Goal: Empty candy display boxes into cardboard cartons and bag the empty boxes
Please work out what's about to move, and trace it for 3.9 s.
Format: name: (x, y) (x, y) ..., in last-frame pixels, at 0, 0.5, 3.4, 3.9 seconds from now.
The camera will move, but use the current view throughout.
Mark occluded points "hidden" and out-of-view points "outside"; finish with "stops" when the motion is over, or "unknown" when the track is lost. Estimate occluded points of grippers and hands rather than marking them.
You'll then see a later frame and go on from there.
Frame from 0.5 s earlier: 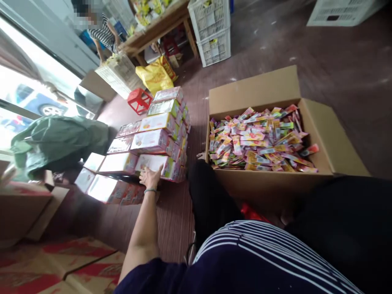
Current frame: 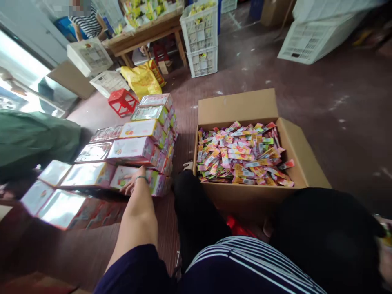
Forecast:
green and pink lime candy box: (145, 172) (153, 167) (212, 136) (229, 127)

